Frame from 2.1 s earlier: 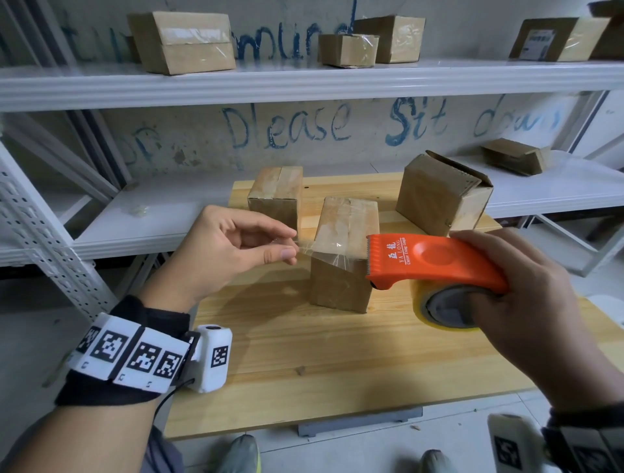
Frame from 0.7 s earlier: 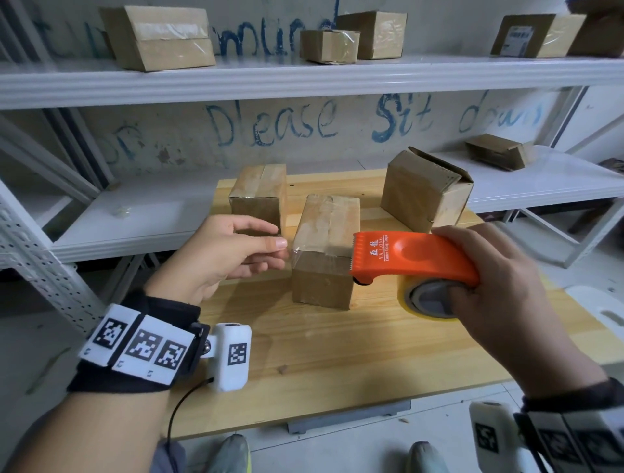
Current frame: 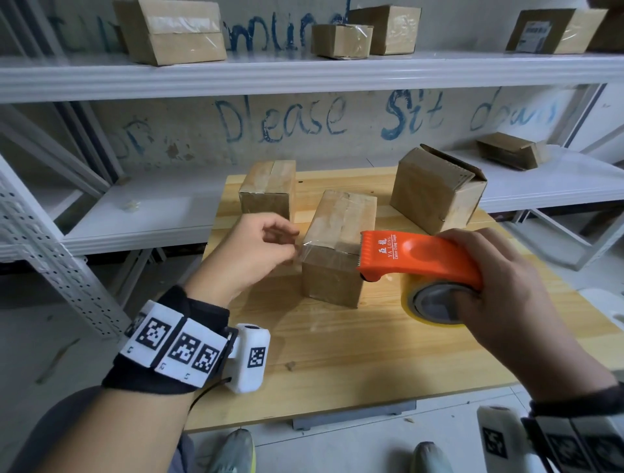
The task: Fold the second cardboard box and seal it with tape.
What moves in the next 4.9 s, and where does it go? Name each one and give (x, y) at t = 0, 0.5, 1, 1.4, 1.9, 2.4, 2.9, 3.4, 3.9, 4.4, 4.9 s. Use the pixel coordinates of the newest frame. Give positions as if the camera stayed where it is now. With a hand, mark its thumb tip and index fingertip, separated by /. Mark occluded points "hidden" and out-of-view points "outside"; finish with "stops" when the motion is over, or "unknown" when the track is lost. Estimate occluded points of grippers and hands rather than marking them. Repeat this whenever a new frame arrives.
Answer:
orange tape dispenser with tape roll: (426, 271) (411, 279) (447, 281) (420, 279) (454, 284) (409, 276) (404, 286) (428, 280) (412, 311) stops
left hand: (292, 250)/(303, 233) (332, 264)/(347, 223) (337, 264)/(344, 226) (339, 294)/(345, 225) (319, 269)/(342, 227) (325, 267)/(346, 219) (322, 273)/(345, 220) (327, 249)/(355, 222) (357, 251)/(353, 226) (313, 269)/(354, 228) (305, 260)/(338, 248)
right hand: (460, 297)/(440, 242) (442, 293)/(418, 231) (487, 299)/(447, 239) (441, 283)/(406, 230) (495, 301)/(458, 243) (432, 258)/(397, 227) (423, 265)/(387, 266) (443, 279)/(464, 287) (388, 268)/(380, 272) (362, 251)/(379, 279) (373, 267)/(367, 276)

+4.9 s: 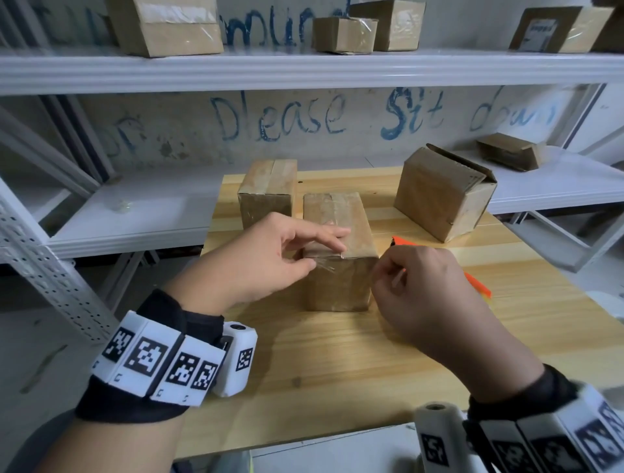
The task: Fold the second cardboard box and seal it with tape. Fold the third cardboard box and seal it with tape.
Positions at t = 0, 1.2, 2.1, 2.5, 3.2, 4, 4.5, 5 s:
orange tape dispenser with tape roll: (456, 279) (456, 279) (456, 279) (456, 279) (456, 279) (436, 292) (448, 292) (448, 292)
small narrow cardboard box: (339, 252) (346, 255) (348, 254) (349, 255) (350, 255) (351, 250) (352, 232) (314, 200)
left hand: (310, 267)/(346, 255) (334, 266)/(349, 251) (337, 258)/(351, 251) (326, 271)/(350, 251) (319, 271)/(352, 248) (324, 266)/(355, 244) (322, 241)/(363, 211) (258, 226)/(279, 205)
right hand: (384, 276)/(377, 285) (371, 275)/(382, 270) (374, 275)/(387, 269) (382, 259)/(390, 274) (383, 260)/(390, 277) (445, 291)/(440, 265) (393, 278)/(381, 228) (338, 230)/(315, 189)

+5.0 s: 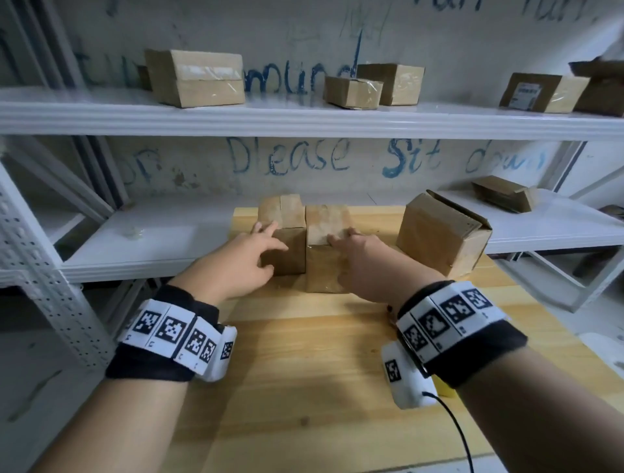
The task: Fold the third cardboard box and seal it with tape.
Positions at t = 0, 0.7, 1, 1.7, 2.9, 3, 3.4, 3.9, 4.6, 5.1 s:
orange tape dispenser with tape roll: (434, 366) (434, 366) (434, 366) (434, 366) (434, 366) (451, 344) (453, 337) (464, 315) (439, 254) (406, 259)
small narrow cardboard box: (329, 248) (342, 236) stops
larger cardboard box: (443, 234) (438, 238) (443, 237) (393, 199) (348, 308) (344, 307) (336, 306) (303, 311) (345, 321) (369, 330)
left hand: (272, 266)/(292, 245) (263, 246)/(284, 253) (259, 249)/(280, 264) (277, 256)/(302, 238) (322, 322)/(336, 272) (312, 317)/(335, 268) (295, 315)/(314, 251) (262, 314)/(288, 259) (327, 327)/(328, 303) (355, 294)/(346, 274)
right hand: (347, 272)/(326, 233) (411, 224)/(403, 204) (456, 240)/(464, 228) (430, 209)/(427, 183) (421, 298)/(407, 267) (442, 330)/(425, 282) (479, 326)/(478, 327) (487, 312)/(491, 317) (467, 257)/(463, 235) (437, 256)/(436, 220)

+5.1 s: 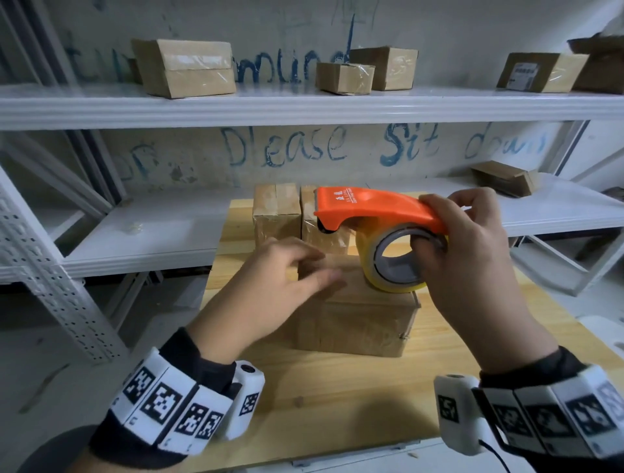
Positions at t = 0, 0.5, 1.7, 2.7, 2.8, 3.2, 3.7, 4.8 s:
orange tape dispenser with tape roll: (388, 234) (389, 234) (391, 234) (388, 235) (389, 232) (391, 225) (411, 234) (374, 241)
left hand: (343, 274)/(335, 256) (342, 253)/(352, 240) (314, 228)/(318, 214) (314, 219)/(315, 245) (309, 219)/(308, 243) (279, 219)/(266, 236) (242, 237)/(229, 251) (275, 308)/(277, 322)
right hand: (425, 234)/(424, 199) (427, 238)/(424, 200) (432, 240)/(426, 201) (432, 244)/(416, 199) (434, 241)/(417, 194) (440, 238)/(422, 184) (453, 241)/(434, 196) (405, 246)/(396, 199)

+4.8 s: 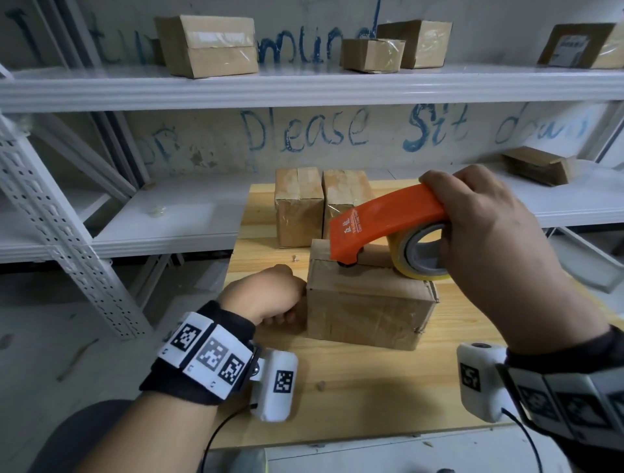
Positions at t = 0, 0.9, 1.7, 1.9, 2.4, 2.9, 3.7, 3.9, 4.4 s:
orange tape dispenser with tape roll: (405, 226) (410, 232) (436, 238) (438, 237) (437, 236) (431, 236) (429, 235) (430, 235) (436, 237)
larger cardboard box: (369, 296) (371, 302) (381, 303) (378, 301) (379, 304) (370, 304) (366, 305) (368, 305) (371, 310)
left hand: (297, 292)/(299, 307) (348, 323)/(341, 251) (349, 325)/(342, 251) (350, 322)/(339, 239) (346, 247)/(355, 242) (330, 247)/(339, 230) (337, 257)/(339, 243) (338, 257)/(344, 237) (353, 265)/(352, 244)
right hand: (439, 232)/(429, 182) (444, 234)/(426, 174) (485, 243)/(460, 184) (487, 242)/(460, 184) (478, 245)/(457, 187) (477, 241)/(451, 186) (478, 238)/(448, 185) (484, 238)/(450, 183) (480, 246)/(455, 188)

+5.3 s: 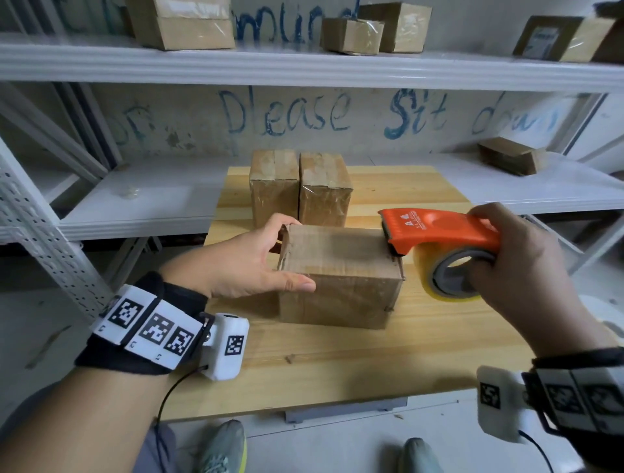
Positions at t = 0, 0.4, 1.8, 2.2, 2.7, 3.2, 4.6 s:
orange tape dispenser with tape roll: (445, 248) (476, 270) (442, 247) (446, 258) (459, 283) (442, 286) (418, 304)
left hand: (319, 288)/(308, 231) (315, 286)/(302, 228) (313, 291)/(300, 231) (322, 295)/(301, 228) (320, 291)/(304, 228) (321, 287)/(296, 201) (297, 212)/(287, 229)
right hand: (481, 274)/(469, 222) (514, 296)/(498, 256) (461, 237)/(446, 206) (479, 245)/(452, 244) (480, 267)/(436, 261) (446, 282)/(471, 289) (381, 228)/(367, 255)

